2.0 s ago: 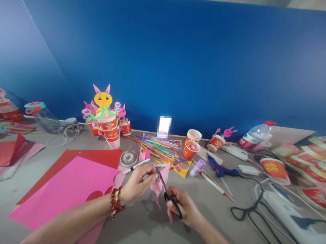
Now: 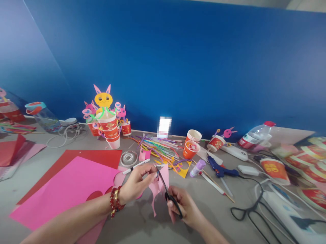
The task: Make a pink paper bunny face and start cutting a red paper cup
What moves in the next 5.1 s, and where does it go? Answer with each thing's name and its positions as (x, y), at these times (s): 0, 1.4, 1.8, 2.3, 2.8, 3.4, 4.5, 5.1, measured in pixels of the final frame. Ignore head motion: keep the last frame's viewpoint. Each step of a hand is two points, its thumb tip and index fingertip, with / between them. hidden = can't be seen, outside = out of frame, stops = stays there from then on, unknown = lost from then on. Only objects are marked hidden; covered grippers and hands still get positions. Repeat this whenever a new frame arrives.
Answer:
black-handled scissors: (167, 193) (184, 182) (197, 190) (180, 185) (174, 183) (174, 182) (180, 181) (180, 180)
light pink paper scrap: (159, 183) (176, 207) (210, 214) stops
small pink paper bunny ear: hidden (158, 179) (158, 183) (158, 188) (158, 192) stops
left hand: (156, 172)/(153, 180) (160, 174)/(157, 182) (151, 178)/(151, 184) (156, 191)/(157, 191) (155, 180)/(157, 180) (156, 182)/(159, 185) (173, 191)/(167, 192) (171, 186)/(166, 188)
right hand: (167, 202)/(171, 203) (178, 192)/(181, 185) (207, 199)/(202, 192) (181, 187)/(183, 184) (170, 185)/(174, 183) (171, 185)/(175, 182) stops

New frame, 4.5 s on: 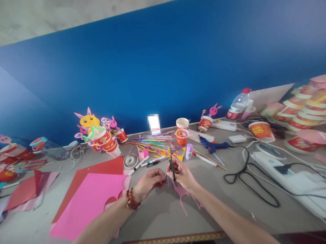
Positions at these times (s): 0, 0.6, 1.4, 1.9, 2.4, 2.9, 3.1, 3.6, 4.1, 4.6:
black-handled scissors: (172, 167) (171, 166) (166, 168) (164, 168) (166, 167) (157, 173) stops
small pink paper bunny ear: hidden hidden (163, 173) (161, 173) (158, 170) (156, 167) stops
left hand: (166, 177)/(163, 179) (165, 174)/(163, 177) (163, 176)/(162, 177) (162, 171)/(160, 173) (164, 176)/(162, 177) (155, 167)/(154, 170) stops
right hand: (166, 173)/(170, 168) (166, 172)/(170, 168) (163, 176)/(168, 171) (163, 178)/(168, 171) (165, 175)/(170, 171) (160, 178)/(165, 182) stops

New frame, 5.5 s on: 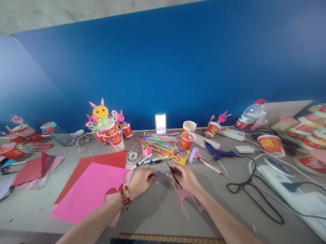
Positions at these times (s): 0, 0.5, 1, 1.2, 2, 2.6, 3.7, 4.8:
black-handled scissors: (173, 173) (173, 172) (183, 179) (182, 180) (179, 181) stops
round pink paper bunny face: (142, 181) (142, 181) (142, 181) (142, 181) hidden hidden (153, 172) (149, 182)
left hand: (154, 177)/(156, 180) (154, 175)/(159, 174) (153, 172)/(154, 167) (146, 178)/(147, 172) unknown
right hand: (168, 173)/(174, 175) (171, 173)/(176, 172) (187, 181)/(187, 177) (188, 183)/(187, 176) (172, 191)/(175, 190) (155, 182)/(157, 182) (157, 173)/(162, 178) (190, 160)/(190, 158)

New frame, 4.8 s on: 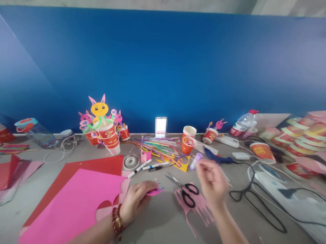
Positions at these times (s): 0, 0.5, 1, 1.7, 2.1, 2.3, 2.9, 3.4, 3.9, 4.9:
round pink paper bunny face: (154, 192) (153, 192) (151, 184) (151, 181) (149, 179) (150, 178) (154, 181) (154, 185) (154, 183) (153, 182)
white and purple glue stick: (195, 163) (196, 163) (185, 168) (192, 168) (165, 182) (163, 181) (164, 182) (162, 183) (161, 186) (163, 183)
purple glue stick cap: (199, 157) (199, 157) (180, 165) (168, 166) stops
left hand: (152, 194)/(160, 188) (152, 195)/(161, 189) (152, 183)/(156, 185) (153, 181)/(155, 184) (150, 178)/(155, 182) (151, 178)/(156, 179) (153, 183)/(156, 188) stops
right hand: (199, 166)/(199, 164) (193, 162)/(194, 160) (184, 169)/(181, 163) (195, 170)/(191, 165) (163, 182)/(161, 175) (160, 182)/(158, 177) (161, 183)/(160, 182) stops

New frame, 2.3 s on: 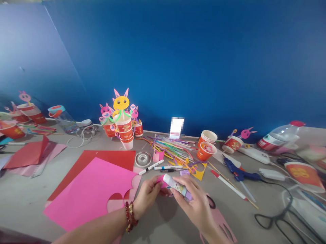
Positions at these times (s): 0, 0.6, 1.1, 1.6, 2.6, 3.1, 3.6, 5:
round pink paper bunny face: (162, 181) (166, 185) (166, 189) (166, 187) stops
left hand: (164, 181)/(169, 183) (166, 186)/(168, 193) stops

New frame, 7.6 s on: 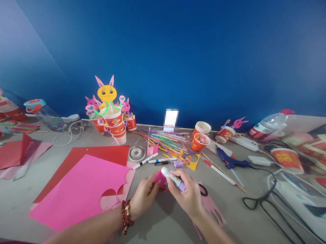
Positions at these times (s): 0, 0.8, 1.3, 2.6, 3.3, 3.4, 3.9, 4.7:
round pink paper bunny face: (160, 178) (160, 176) (168, 160) (166, 157) (160, 177) (160, 178) (159, 179) (150, 176)
white and purple glue stick: (173, 180) (201, 161) (195, 164) (188, 166) (196, 171) stops
purple glue stick cap: (178, 164) (178, 164) (178, 164) (176, 162) (200, 166) stops
left hand: (162, 180)/(165, 184) (160, 178)/(165, 179) (169, 161)/(169, 164) (167, 159)/(167, 161) (162, 177)/(165, 177) (162, 178)/(166, 177) (160, 179)/(160, 181) (153, 176)/(155, 191)
right hand: (170, 180)/(171, 177) (200, 159)/(200, 155) (193, 162)/(197, 165) (189, 164)/(187, 166) (194, 174)/(195, 167) (194, 174)/(195, 167) (198, 185)/(196, 185) (158, 177)/(162, 181)

